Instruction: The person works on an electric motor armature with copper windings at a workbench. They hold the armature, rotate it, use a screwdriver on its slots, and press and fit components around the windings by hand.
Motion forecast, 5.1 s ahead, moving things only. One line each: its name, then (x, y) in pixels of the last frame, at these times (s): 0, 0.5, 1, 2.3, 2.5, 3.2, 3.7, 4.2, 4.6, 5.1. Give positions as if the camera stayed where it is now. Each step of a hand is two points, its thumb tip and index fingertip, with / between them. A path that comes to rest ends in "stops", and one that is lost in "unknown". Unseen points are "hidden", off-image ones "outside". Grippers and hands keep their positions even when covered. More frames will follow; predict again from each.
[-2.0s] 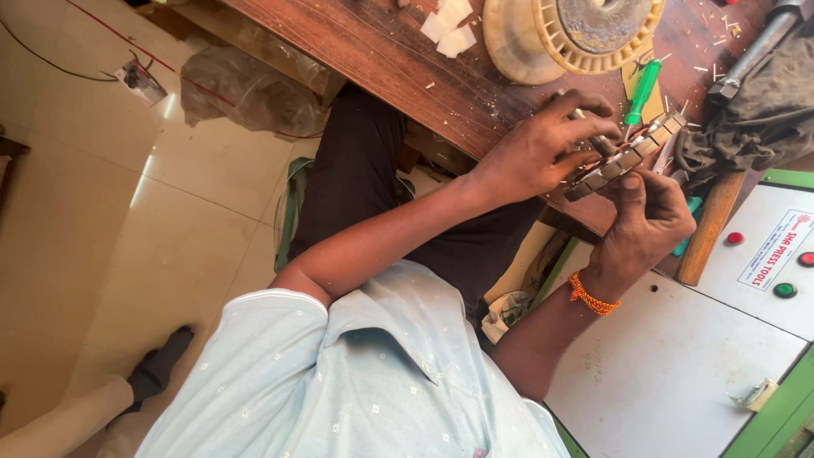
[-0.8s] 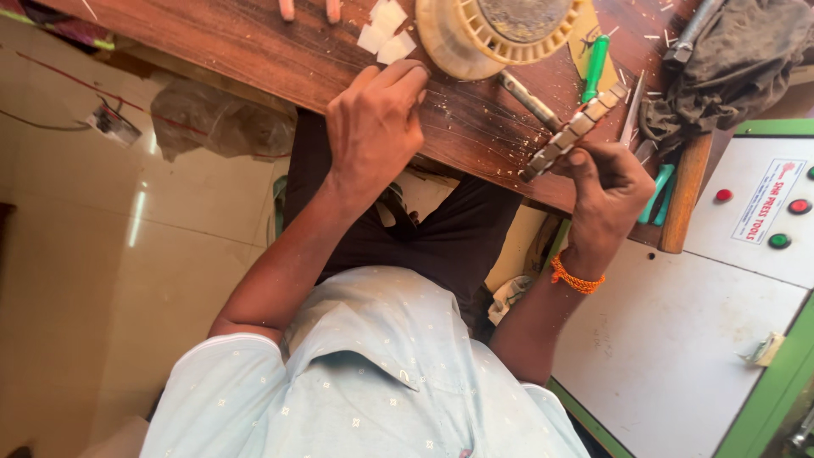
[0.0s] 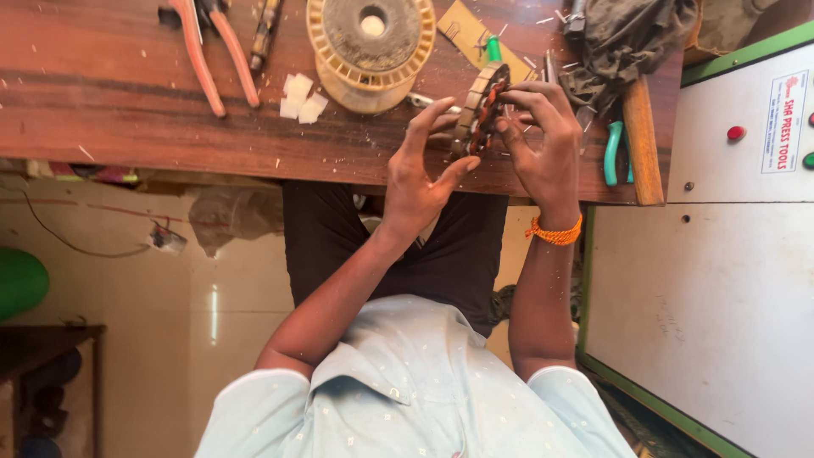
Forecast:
motor armature with copper windings and shaft: (481, 112) (481, 111) (483, 110) (482, 99) (490, 95) (481, 95) (478, 99) (486, 93) (487, 89) (483, 86)
left hand: (477, 162)/(449, 100) (473, 153)/(447, 94) (471, 142)/(496, 113) (472, 135)/(477, 108) (481, 136)/(472, 106) (464, 126)/(462, 128) (454, 149)/(436, 108) (477, 158)/(480, 132) (487, 146)/(487, 133) (471, 133)/(483, 118)
right hand: (501, 118)/(508, 97) (509, 110)/(514, 106) (506, 162)/(510, 165) (507, 132)/(504, 132) (501, 121)/(497, 121) (497, 124)/(493, 123) (519, 116)/(508, 118) (515, 135)/(504, 131) (493, 118)/(491, 121) (483, 130)/(486, 117)

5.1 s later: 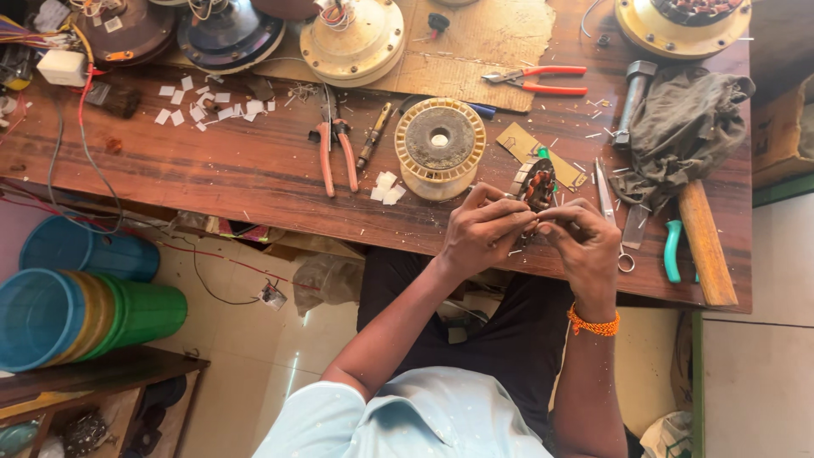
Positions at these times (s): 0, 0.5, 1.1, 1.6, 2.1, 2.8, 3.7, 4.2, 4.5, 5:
motor armature with copper windings and shaft: (535, 188) (536, 194) (525, 211) stops
left hand: (526, 226)/(534, 213) (521, 228)/(531, 216) (503, 245)/(492, 218) (505, 248)/(493, 220) (505, 248)/(495, 220) (512, 242)/(496, 208) (524, 233)/(527, 221) (513, 256)/(507, 201) (517, 248)/(502, 191) (517, 250)/(499, 192)
right hand: (538, 224)/(541, 214) (578, 217)/(569, 215) (551, 236)/(553, 233) (546, 230)/(547, 228) (541, 227)/(543, 221) (533, 225)/(538, 220) (557, 226)/(560, 226) (556, 238)/(558, 236) (547, 228)/(551, 228) (547, 227)/(551, 226)

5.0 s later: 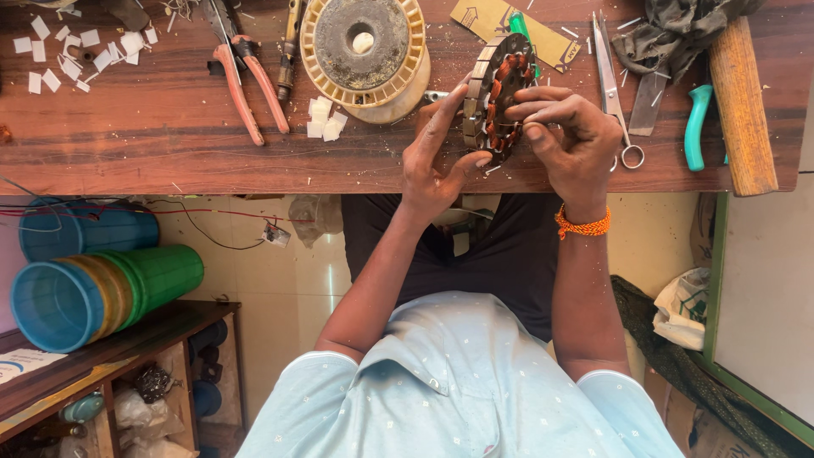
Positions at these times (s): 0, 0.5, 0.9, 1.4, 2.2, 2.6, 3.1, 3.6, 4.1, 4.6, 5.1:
motor armature with copper windings and shaft: (501, 99) (501, 98) (503, 94) (516, 82) (559, 74) (559, 75) (536, 78) (511, 94) (511, 77) (512, 63) (502, 82)
left hand: (494, 158)/(458, 88) (493, 159)/(440, 87) (499, 155)/(444, 80) (480, 120)/(456, 71) (523, 104)/(514, 75) (523, 104)/(509, 92) (475, 111)/(455, 90) (462, 111)/(442, 92) (456, 111)/(437, 99) (443, 132)/(433, 123) (503, 95)/(514, 37)
right hand: (526, 123)/(533, 119) (513, 117)/(519, 110) (512, 121)/(516, 110) (525, 98)/(533, 91) (585, 81)/(597, 77) (586, 85)/(601, 82) (559, 102)/(561, 89) (472, 151)/(529, 91) (476, 133)/(526, 76) (544, 95)/(540, 53) (533, 90)/(531, 54)

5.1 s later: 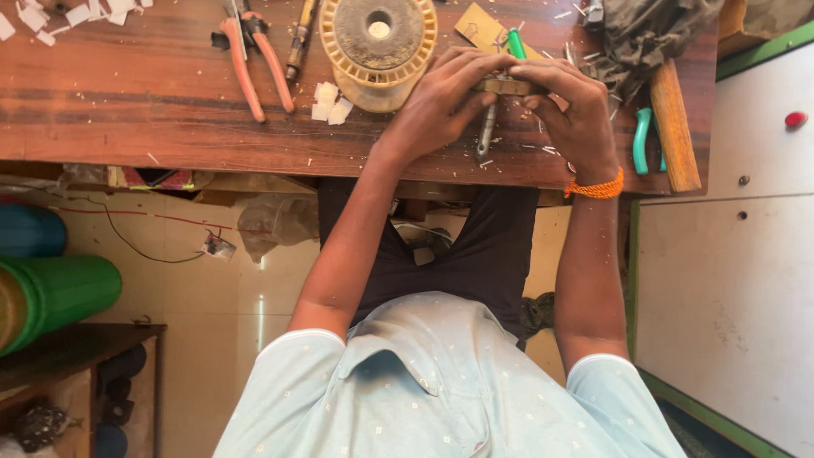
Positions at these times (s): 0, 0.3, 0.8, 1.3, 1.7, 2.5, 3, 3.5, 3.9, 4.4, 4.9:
motor armature with copper windings and shaft: (501, 87) (489, 65) (478, 88) (494, 103) (466, 79) (465, 94) (469, 95) (471, 94) (493, 90) stops
left hand: (500, 98)/(517, 47) (478, 68)/(476, 36) (461, 63)/(459, 33) (478, 106)/(480, 66) (447, 84)/(446, 55) (453, 117)/(454, 83) (458, 114)/(463, 78) (462, 118)/(473, 79) (497, 125)/(505, 79) (515, 126)/(517, 108) (495, 103)/(480, 105)
right hand: (527, 95)/(526, 65) (621, 97)/(586, 90) (545, 109)/(527, 95) (579, 124)/(567, 117) (591, 121)/(579, 115) (524, 79)/(511, 73) (535, 112)/(518, 111) (514, 120)/(510, 123) (538, 119)/(529, 126) (523, 121)/(514, 127) (505, 129)/(502, 133)

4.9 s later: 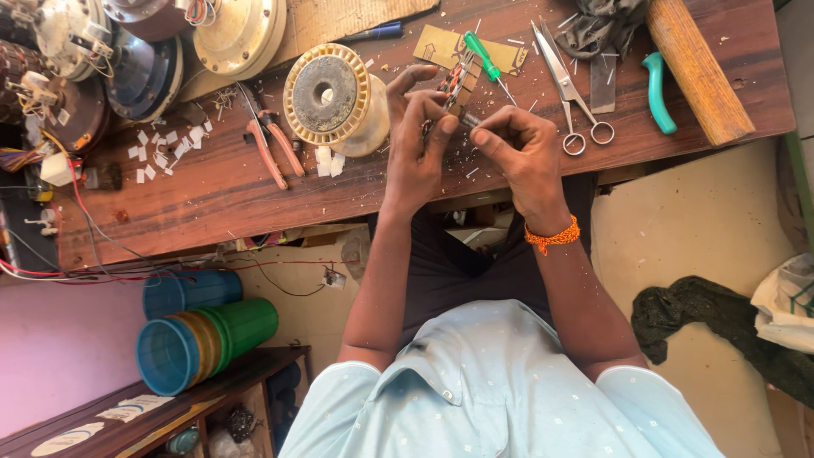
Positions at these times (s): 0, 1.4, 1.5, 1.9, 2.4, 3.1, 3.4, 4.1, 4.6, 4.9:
motor armature with copper windings and shaft: (455, 99) (409, 111) (410, 111) (411, 112) (413, 112) (419, 114) stops
left hand: (454, 115)/(446, 120) (416, 137)/(387, 102) (417, 139)/(389, 105) (419, 141)/(392, 108) (422, 140)/(394, 107) (431, 142)/(403, 110) (430, 141)/(402, 109) (431, 141)/(404, 110) stops
right hand: (477, 134)/(480, 138) (431, 136)/(436, 138) (433, 136)/(439, 138) (432, 138)/(437, 139) (433, 136)/(438, 138) (447, 137)/(448, 133) (445, 137)/(447, 131) (446, 138)/(449, 135) stops

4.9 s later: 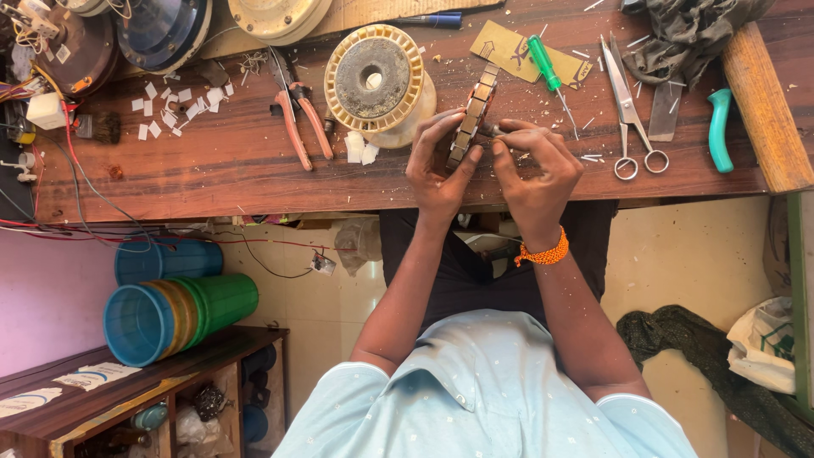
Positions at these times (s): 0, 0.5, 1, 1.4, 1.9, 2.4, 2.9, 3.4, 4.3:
motor armature with copper windings and shaft: (473, 117) (505, 121) (505, 114) (508, 119) (482, 130) (469, 133) (475, 131) (501, 125) (522, 114)
left hand: (481, 147)/(460, 110) (508, 155)/(498, 121) (517, 175)/(513, 152) (498, 161)/(486, 154) (480, 175)/(464, 138) (466, 180)/(448, 149) (469, 183)/(449, 147) (472, 137)/(477, 114) (452, 107)/(441, 112)
right hand: (500, 143)/(504, 140) (561, 149)/(555, 148) (505, 165)/(517, 162) (519, 165)/(523, 166) (515, 165)/(513, 166) (506, 166)/(508, 168) (504, 163)/(508, 165) (514, 148)/(517, 147) (566, 124)/(557, 131)

